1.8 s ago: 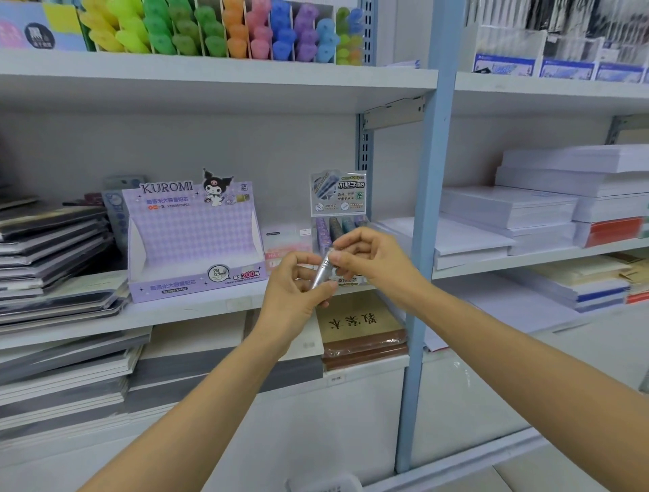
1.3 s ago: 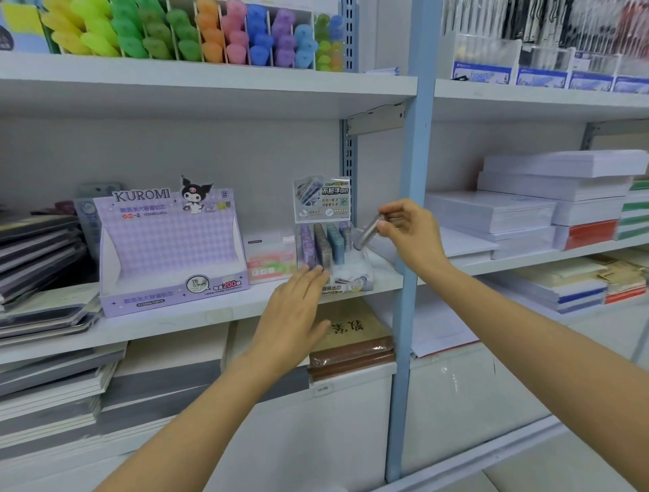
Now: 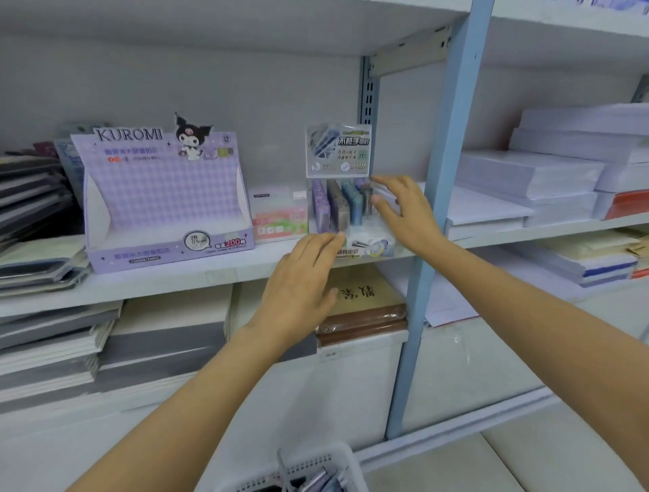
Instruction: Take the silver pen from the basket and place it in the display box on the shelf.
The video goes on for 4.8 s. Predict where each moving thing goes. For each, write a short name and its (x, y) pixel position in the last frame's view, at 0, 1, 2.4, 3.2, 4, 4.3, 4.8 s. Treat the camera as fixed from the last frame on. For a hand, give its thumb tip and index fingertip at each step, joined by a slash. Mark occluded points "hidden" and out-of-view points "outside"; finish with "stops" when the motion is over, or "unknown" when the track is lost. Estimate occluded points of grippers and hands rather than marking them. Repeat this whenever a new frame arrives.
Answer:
short metallic purple pen: hidden hidden (321, 450) (323, 348) (378, 199) (373, 203) (370, 205)
short metallic blue pen: hidden hidden (304, 454) (292, 388) (317, 240) stops
short silver pen: hidden hidden (292, 438) (284, 370) (298, 236) stops
left hand: (337, 285)/(343, 230) (311, 484)/(313, 472) (306, 430)/(312, 440) (315, 374)/(308, 374) (324, 237)/(333, 235) stops
right hand: (375, 196)/(372, 180) outside (317, 446)/(318, 451) (325, 332)/(319, 327) (384, 180)/(393, 181) (371, 189)/(381, 188) (369, 190)/(373, 193)

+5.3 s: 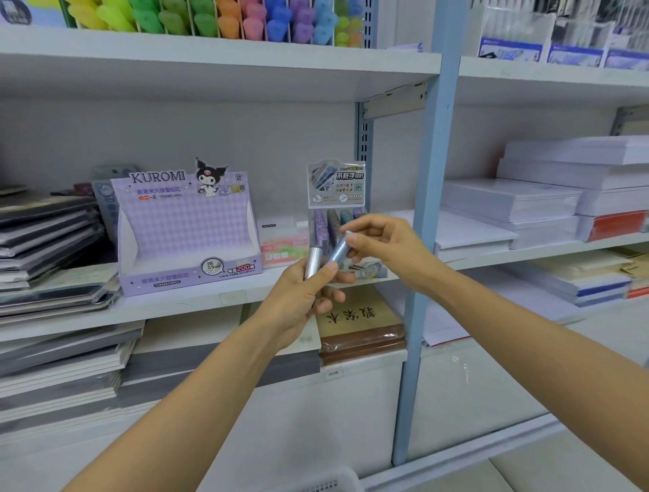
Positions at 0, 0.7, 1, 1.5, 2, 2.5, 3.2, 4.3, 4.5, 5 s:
short metallic blue pen: (339, 253) (359, 291) (361, 235) (358, 235) (354, 240) stops
short silver pen: (313, 264) (324, 269) (324, 260) (319, 269) (321, 268) (329, 250) (370, 246) (367, 237) (368, 237) (364, 233)
left hand: (336, 261)/(339, 259) (350, 265)/(350, 267) (330, 260)/(342, 265) (326, 268)/(332, 259) (328, 276)/(323, 263) (334, 264)/(332, 251) (356, 271)/(349, 251) (335, 301)/(341, 253) stops
right hand: (347, 240)/(341, 232) (351, 261)/(338, 252) (377, 218)/(372, 214) (365, 220)/(364, 216) (358, 232)/(356, 224) (352, 252)/(348, 243) (371, 229)/(365, 216) (368, 228)/(365, 222) (371, 230)/(370, 226) (365, 268)/(363, 258)

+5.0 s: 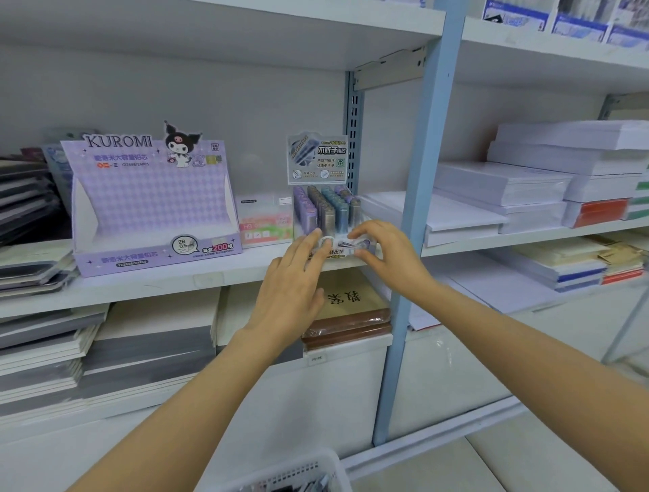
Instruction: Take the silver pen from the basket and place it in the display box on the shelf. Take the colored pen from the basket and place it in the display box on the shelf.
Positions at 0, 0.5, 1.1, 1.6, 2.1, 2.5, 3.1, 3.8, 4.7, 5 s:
slim gray pen: hidden hidden hidden hidden hidden hidden outside (268, 450) (250, 381) (258, 256)
slim gray pen: hidden hidden hidden hidden hidden hidden hidden (215, 454) (203, 315) (179, 240)
slim purple pen: hidden hidden hidden hidden hidden hidden outside (218, 468) (204, 333) (185, 257)
lavender and white pen: hidden hidden hidden hidden hidden hidden hidden outside (182, 358) (162, 299)
left hand: (320, 286)/(329, 237) (242, 392)/(253, 368) outside outside outside outside outside (240, 473)/(230, 491) (233, 353)/(221, 362) (200, 267)/(204, 280)
right hand: (353, 249)/(351, 239) (270, 335)/(265, 326) outside outside outside outside (295, 491)/outside (273, 430)/(272, 435) (218, 338)/(211, 334) (255, 205)/(247, 210)

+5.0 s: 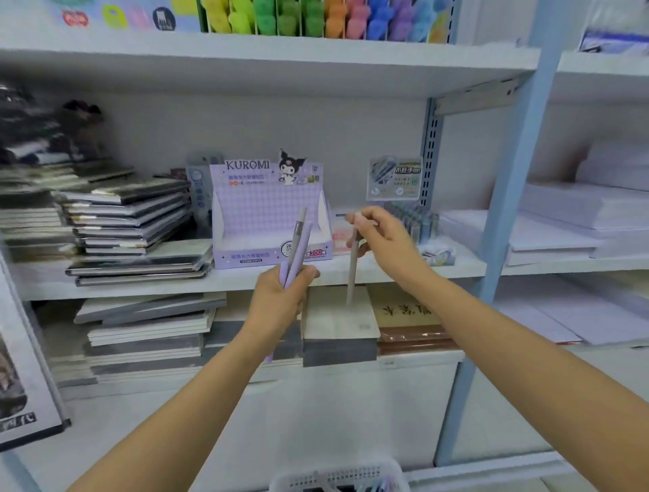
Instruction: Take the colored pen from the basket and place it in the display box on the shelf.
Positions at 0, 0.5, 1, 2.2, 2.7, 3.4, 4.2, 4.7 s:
slim gray pen: (353, 262) (359, 255) (377, 257) (343, 202) (341, 206) (339, 200) stops
slim gray pen: hidden hidden hidden (315, 193) (318, 182) (357, 153) (355, 199) (350, 199)
slim gray pen: (296, 243) (296, 212) (315, 197) hidden hidden (325, 193) stops
slim purple pen: (299, 258) (298, 230) (319, 207) (310, 187) (312, 185) (315, 192) (305, 195) (306, 195)
lavender and white pen: (281, 289) (281, 275) (299, 256) (296, 233) (296, 229) (295, 240) stops
left hand: (311, 267)/(311, 278) (309, 237)/(308, 250) (331, 217)/(328, 228) (323, 198)/(320, 209) (325, 195)/(321, 205) (326, 206)/(331, 212) (316, 201)/(330, 201) (318, 201)/(332, 202)
right hand: (356, 218)/(348, 222) (356, 210)/(356, 219) (371, 205)/(369, 214) (350, 171)/(349, 174) (344, 181)/(345, 184) (385, 130)/(377, 134) (363, 173)/(358, 177) (355, 176)/(354, 166)

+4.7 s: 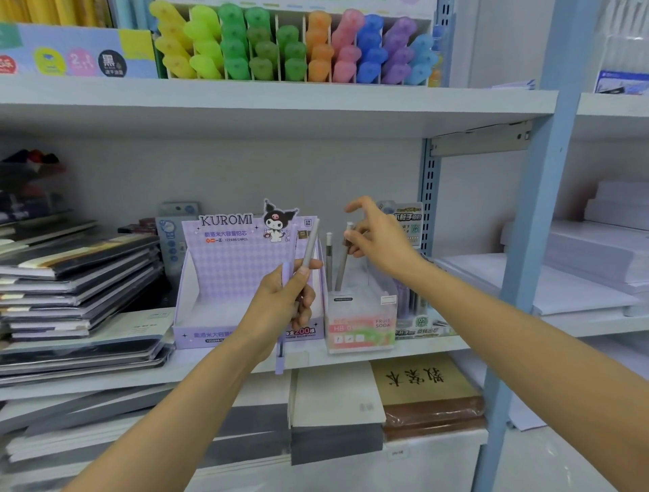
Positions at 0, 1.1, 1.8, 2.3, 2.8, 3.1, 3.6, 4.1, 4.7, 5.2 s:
slim gray pen: (307, 256) (321, 241) (349, 303) (334, 247) (357, 255) (351, 259) (347, 262) stops
slim purple pen: (290, 258) (246, 250) (313, 237) (310, 226) (304, 252) (311, 246) (321, 245) (321, 232) (338, 270) (361, 257)
lavender and white pen: (283, 314) (266, 321) (287, 294) (288, 288) (290, 302) (287, 305) (287, 306) (268, 284) (290, 262) (300, 275)
left hand: (304, 265)/(322, 264) (293, 255)/(292, 261) (342, 260)/(310, 252) (330, 227)/(321, 242) (306, 249)/(322, 265) (312, 253)/(325, 267) (318, 257)/(333, 275) (307, 249)/(304, 248) (325, 237)/(332, 250) (305, 252)/(325, 262)
right hand: (348, 230)/(347, 219) (361, 229)/(361, 227) (327, 238)/(316, 243) (349, 209)/(343, 212) (366, 221)/(365, 223) (357, 229)/(358, 225) (354, 210)/(348, 207) (365, 222)/(364, 220) (328, 222)/(322, 220) (366, 224)/(366, 227)

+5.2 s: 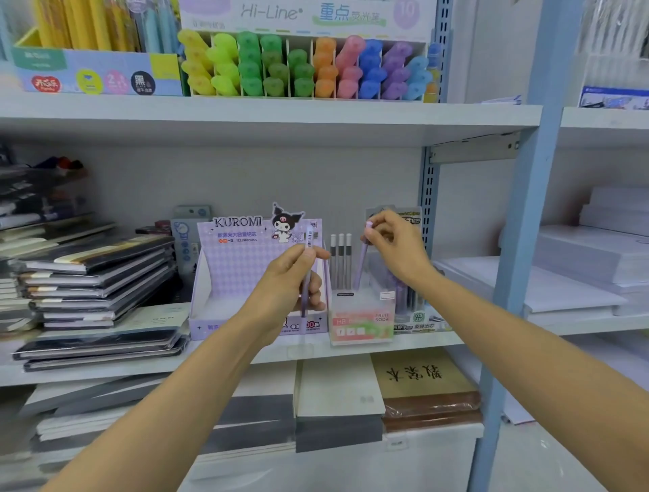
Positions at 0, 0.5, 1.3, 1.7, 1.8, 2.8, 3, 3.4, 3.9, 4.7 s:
lavender and white pen: (306, 272) (308, 276) (335, 251) (319, 244) (328, 254) (375, 249) (370, 257) (364, 263) (364, 263) hidden
left hand: (311, 250)/(328, 260) (314, 260)/(332, 268) (333, 258)/(320, 247) (304, 233)/(318, 232) (316, 237)/(331, 240) (344, 319)/(350, 283) (343, 320)/(351, 284) (343, 321)/(350, 284) (299, 410)/(307, 387) outside
right hand: (367, 226)/(367, 229) (362, 232)/(363, 227) (358, 235)/(355, 228) (353, 256)/(351, 255) (357, 233)/(348, 226) (376, 224)/(377, 224) (371, 234)/(372, 233) (365, 239)/(362, 232) (327, 352)/(323, 359) outside

